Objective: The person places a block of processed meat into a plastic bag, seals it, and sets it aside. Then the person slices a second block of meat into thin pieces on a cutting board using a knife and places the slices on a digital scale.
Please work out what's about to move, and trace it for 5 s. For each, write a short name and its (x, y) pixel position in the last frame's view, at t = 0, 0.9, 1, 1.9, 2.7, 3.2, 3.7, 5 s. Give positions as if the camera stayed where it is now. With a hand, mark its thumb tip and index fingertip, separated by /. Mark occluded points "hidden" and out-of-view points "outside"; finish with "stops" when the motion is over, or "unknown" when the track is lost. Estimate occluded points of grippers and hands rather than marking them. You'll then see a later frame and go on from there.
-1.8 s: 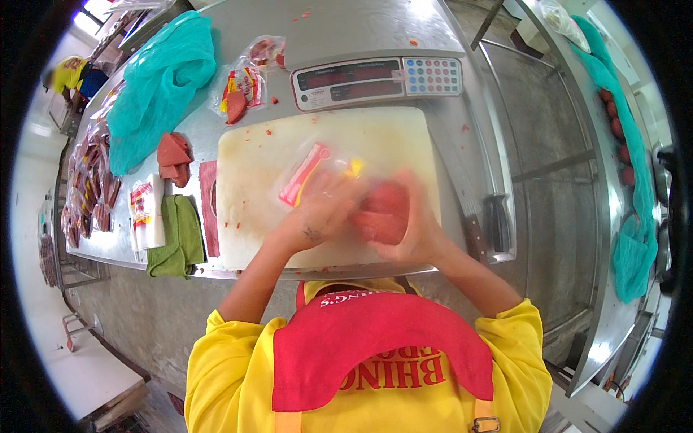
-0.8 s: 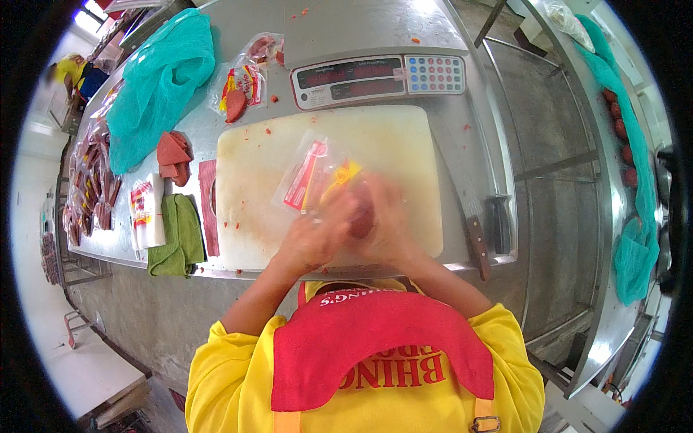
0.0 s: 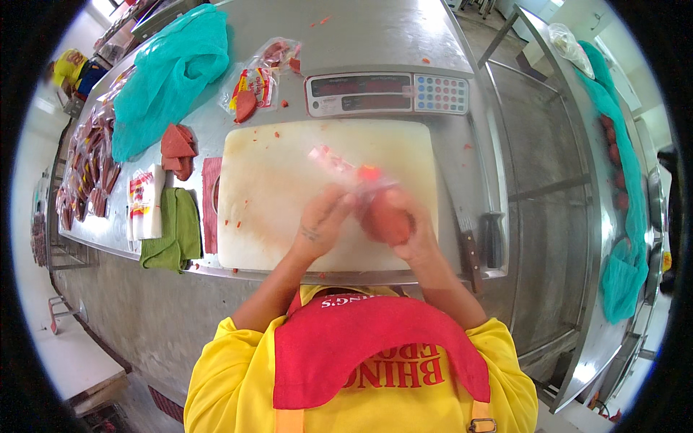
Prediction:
clear plastic bag with red and yellow label: (357, 178) (355, 165) (355, 165) (348, 180) (348, 176) (346, 170) (347, 167) (335, 154)
stack of processed meat slices: (386, 218) (382, 217) (382, 217) (373, 210) (377, 217) (365, 206) (361, 198) (352, 193)
left hand: (352, 199)/(353, 199) (362, 193)/(361, 181) (363, 196)/(364, 181) (341, 235)/(338, 232) (361, 209)/(361, 203) (352, 210)/(343, 199) (332, 210)/(326, 207) (331, 206)/(326, 194)
right hand: (394, 195)/(377, 186) (385, 195)/(371, 188) (386, 198)/(367, 184) (361, 223)/(382, 181) (367, 245)/(398, 186) (358, 232)/(382, 170) (351, 222)/(386, 169) (367, 185)/(356, 168)

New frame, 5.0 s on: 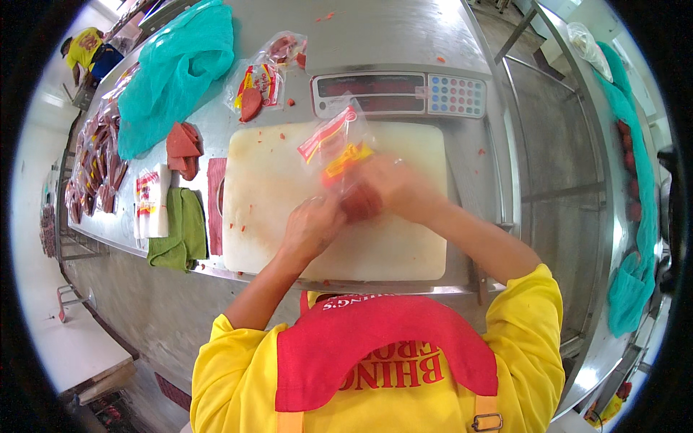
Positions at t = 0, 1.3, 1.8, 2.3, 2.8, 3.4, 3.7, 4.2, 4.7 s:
clear plastic bag with red and yellow label: (342, 157) (324, 195) (331, 190) (326, 169) (334, 171) (328, 162) (329, 140) (329, 208) (331, 204)
stack of processed meat slices: (360, 198) (337, 228) (351, 216) (338, 191) (329, 189) (331, 170) (329, 142) (329, 206) (327, 196)
left hand: (337, 211)/(332, 199) (315, 252)/(309, 243) (367, 240)/(352, 190) (349, 211)/(357, 183) (298, 214)/(298, 205) (327, 198)/(326, 162) (321, 174)/(335, 148) (358, 226)/(370, 195) (335, 228)/(349, 196)
right hand: (375, 190)/(364, 172) (339, 237)/(340, 203) (379, 227)/(368, 199) (375, 201)/(373, 194) (334, 217)/(324, 179) (353, 200)/(351, 148) (353, 170)/(363, 134) (380, 247)/(378, 219) (379, 236)/(380, 222)

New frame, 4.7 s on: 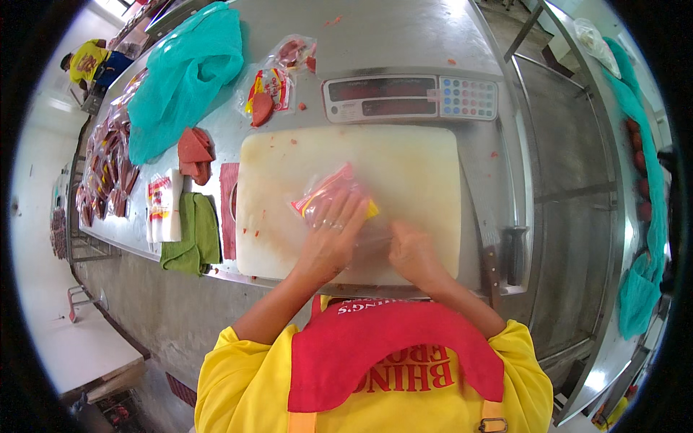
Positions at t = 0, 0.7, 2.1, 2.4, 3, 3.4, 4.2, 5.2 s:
clear plastic bag with red and yellow label: (344, 210) (344, 211) (327, 243) (325, 237) (346, 239) (348, 241) (344, 230) (341, 219)
stack of processed meat slices: (340, 202) (339, 204) (323, 235) (322, 230) (336, 240) (333, 235) (333, 225) (337, 213)
left hand: (348, 233)/(362, 202) (332, 237)/(347, 206) (311, 227)/(315, 175) (311, 275)/(330, 268) (368, 180)/(357, 178) (363, 246)/(341, 206) (368, 225)/(343, 186) (319, 240)/(324, 235)
right hand: (392, 241)/(393, 227) (386, 226)/(382, 215) (375, 259)/(366, 234) (375, 257)/(358, 239) (382, 252)/(379, 261) (395, 241)/(392, 249) (398, 224)/(391, 220) (369, 230)/(370, 225)

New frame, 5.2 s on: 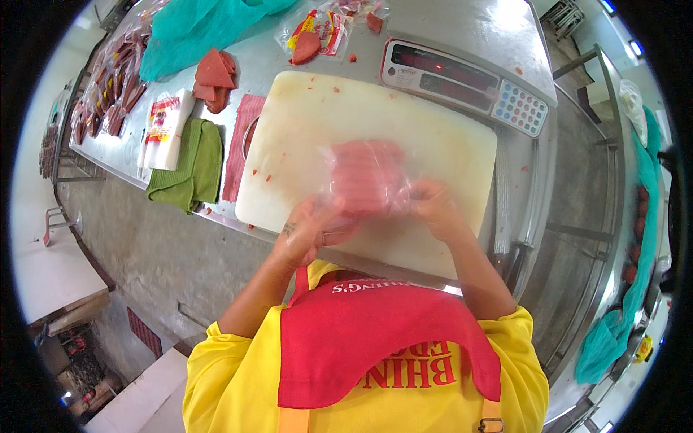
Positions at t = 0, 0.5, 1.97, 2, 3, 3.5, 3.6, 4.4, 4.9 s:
clear plastic bag with red and yellow label: (368, 184) (373, 187) (372, 239) (372, 239) (387, 237) (372, 223) (373, 223) (359, 219) (346, 223)
stack of processed meat slices: (366, 178) (368, 184) (372, 239) (372, 239) (379, 236) (369, 222) (370, 223) (349, 218) (337, 224)
left hand: (342, 201)/(342, 197) (334, 215)/(335, 213) (361, 231)/(377, 180) (361, 232)/(378, 182) (343, 214)/(348, 193) (388, 226)/(382, 181) (390, 227)/(384, 179) (387, 243)/(361, 191) (364, 236)/(340, 177)
right hand: (395, 204)/(396, 199) (415, 186)/(410, 182) (395, 215)/(391, 208) (394, 219)/(389, 212) (455, 212)/(459, 201) (410, 229)/(403, 222) (404, 240)/(399, 233) (375, 230)/(362, 217) (357, 242)/(341, 214)

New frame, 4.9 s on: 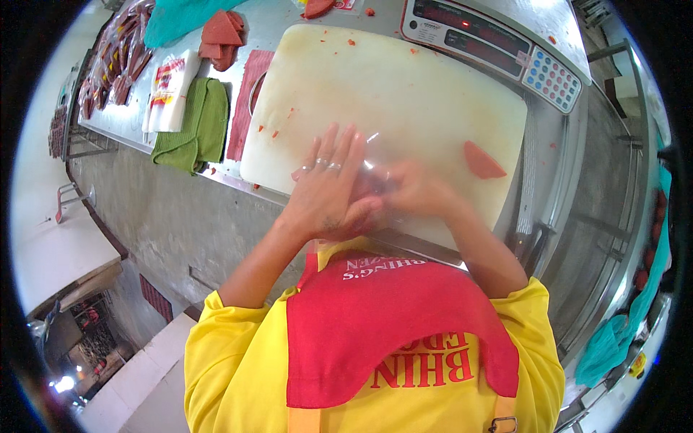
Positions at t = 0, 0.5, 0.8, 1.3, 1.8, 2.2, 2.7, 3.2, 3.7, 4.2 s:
clear plastic bag with red and yellow label: (360, 184) (346, 194) (362, 162) (353, 166) (359, 158) (353, 162) (348, 164) (356, 160) (361, 162) (357, 167)
stack of processed meat slices: (349, 184) (339, 195) (360, 164) (348, 165) (352, 157) (345, 154) (344, 156) (350, 154) (352, 156) (349, 160)
left hand: (379, 199)/(355, 133) (376, 147)/(367, 149) (403, 107)/(396, 119) (388, 111)/(386, 105) (376, 155)/(378, 109) (391, 180)/(373, 129) (387, 189)/(375, 133) (388, 152)/(379, 103) (394, 147)/(384, 98) (388, 156)/(382, 108)
right hand: (370, 205)/(354, 174) (387, 188)/(380, 143) (402, 157)/(400, 125) (385, 163)/(378, 148) (374, 192)/(372, 167) (381, 181)/(374, 155) (379, 180)/(383, 177) (389, 173)/(383, 170) (361, 195)/(373, 205) (364, 206)/(364, 214)

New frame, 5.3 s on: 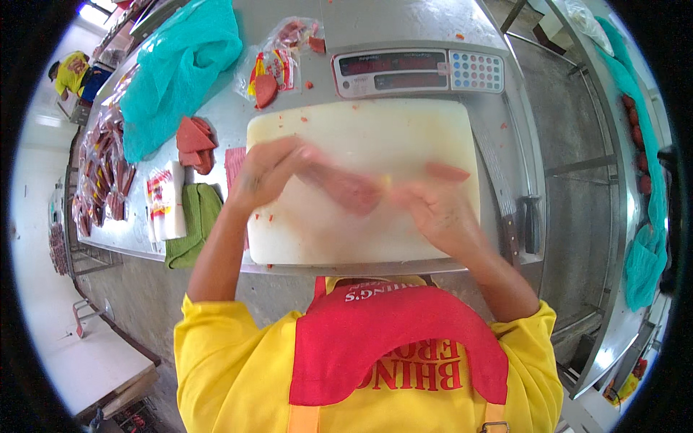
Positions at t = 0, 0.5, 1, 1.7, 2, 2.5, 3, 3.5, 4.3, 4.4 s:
clear plastic bag with red and yellow label: (355, 189) (366, 194) (372, 197) (374, 201) (366, 196) (366, 194) (365, 195) (366, 198) stops
stack of processed meat slices: (344, 186) (358, 186) (362, 189) (367, 194) (359, 189) (362, 184) (359, 184) (360, 190) stops
half-round meat slice: (446, 172) (446, 172) (446, 172) (439, 174) (445, 182) (445, 239) (398, 247) (388, 245) (401, 239) (390, 249)
left hand: (313, 163)/(323, 162) (359, 235)/(363, 216) (386, 200)/(382, 154) (385, 182)/(385, 139) (398, 208)/(395, 158) (373, 250)/(368, 206) (358, 241)/(363, 211) (364, 247)/(357, 240) (372, 255)/(365, 246) (375, 255)/(368, 246)
right hand: (399, 201)/(396, 195) (432, 218)/(415, 203) (433, 207)/(428, 179) (451, 188)/(444, 158) (446, 192)/(448, 164) (450, 247)/(450, 230) (412, 257)/(407, 234) (405, 248)/(397, 229) (409, 249)/(406, 256) (395, 246)/(389, 251)

